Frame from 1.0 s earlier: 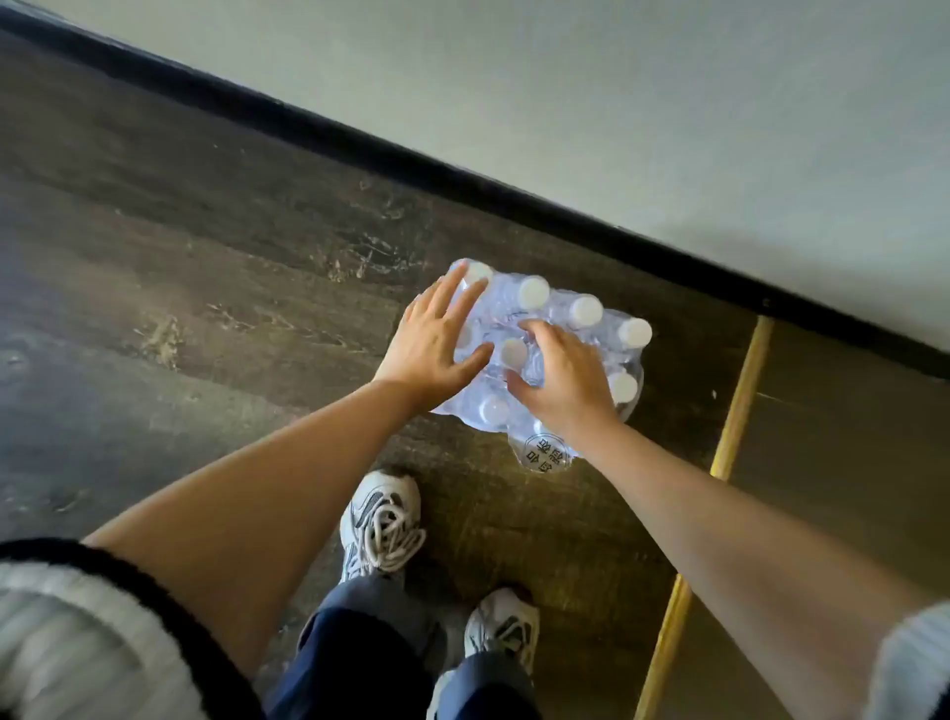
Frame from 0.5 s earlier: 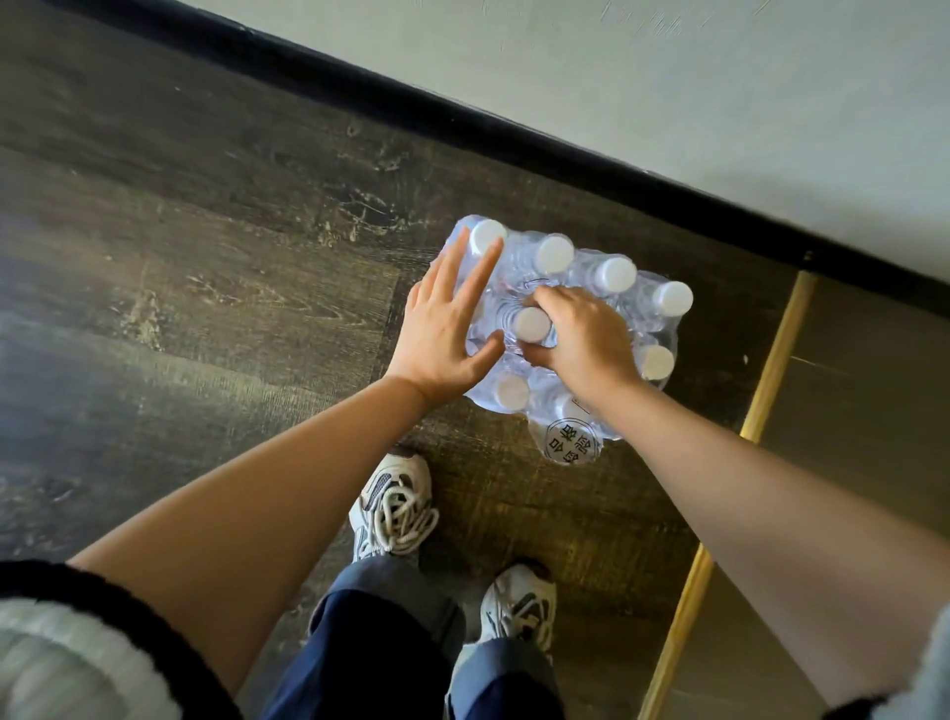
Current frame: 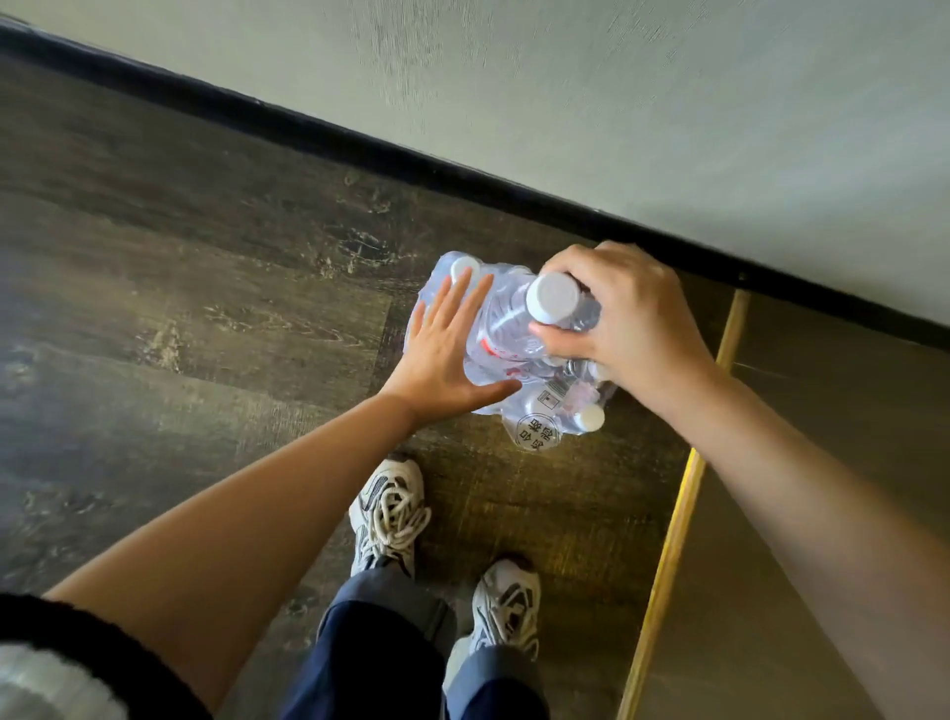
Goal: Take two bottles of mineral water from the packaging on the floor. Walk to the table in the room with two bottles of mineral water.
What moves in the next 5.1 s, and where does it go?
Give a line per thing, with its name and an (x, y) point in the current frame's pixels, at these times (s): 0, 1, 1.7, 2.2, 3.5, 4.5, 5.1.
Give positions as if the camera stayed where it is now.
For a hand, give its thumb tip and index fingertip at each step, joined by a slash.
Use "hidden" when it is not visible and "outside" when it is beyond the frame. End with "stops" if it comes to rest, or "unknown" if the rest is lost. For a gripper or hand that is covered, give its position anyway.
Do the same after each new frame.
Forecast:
clear water bottle with red label: (520, 322) (514, 321) (622, 337) (598, 319) hidden hidden hidden
clear water bottle with red label: hidden (553, 360) (707, 380) (652, 373) hidden hidden hidden
left hand: (523, 378)/(491, 269) (533, 377)/(504, 304) (639, 404)/(612, 312) (619, 382)/(588, 308) unknown
right hand: (531, 329)/(550, 287) (553, 348)/(562, 329) (697, 395)/(717, 350) (611, 418)/(642, 346) unknown

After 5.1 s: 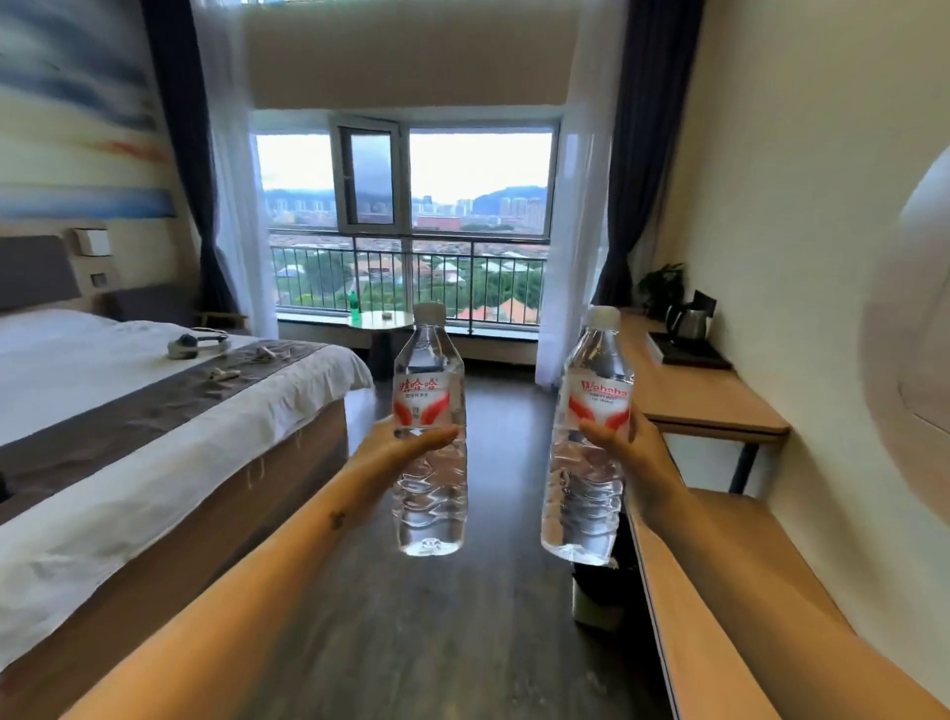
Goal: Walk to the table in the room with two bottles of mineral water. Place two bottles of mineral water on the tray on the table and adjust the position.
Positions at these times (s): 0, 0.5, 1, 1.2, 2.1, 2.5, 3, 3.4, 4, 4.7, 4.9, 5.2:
clear water bottle with red label: (429, 434) (513, 324) (493, 285) (525, 271) (670, 297) (705, 320) (709, 328) (708, 327) stops
clear water bottle with red label: (589, 439) (569, 321) (525, 286) (548, 279) (675, 293) (708, 323) (715, 330) (715, 334) (707, 324) stops
left hand: (460, 435)/(450, 419) (529, 325)/(522, 327) (501, 283)/(499, 286) (530, 271)/(531, 275) (672, 296)/(683, 293) (703, 321)/(714, 321) (706, 329)/(723, 325) (705, 328)/(720, 323) (715, 313)/(723, 313) stops
right hand: (574, 433)/(578, 399) (561, 314)/(567, 307) (519, 281)/(523, 277) (541, 275)/(549, 270) (670, 289)/(687, 286) (699, 322)/(720, 321) (705, 330)/(728, 328) (704, 336)/(728, 331) (722, 314)/(726, 314) stops

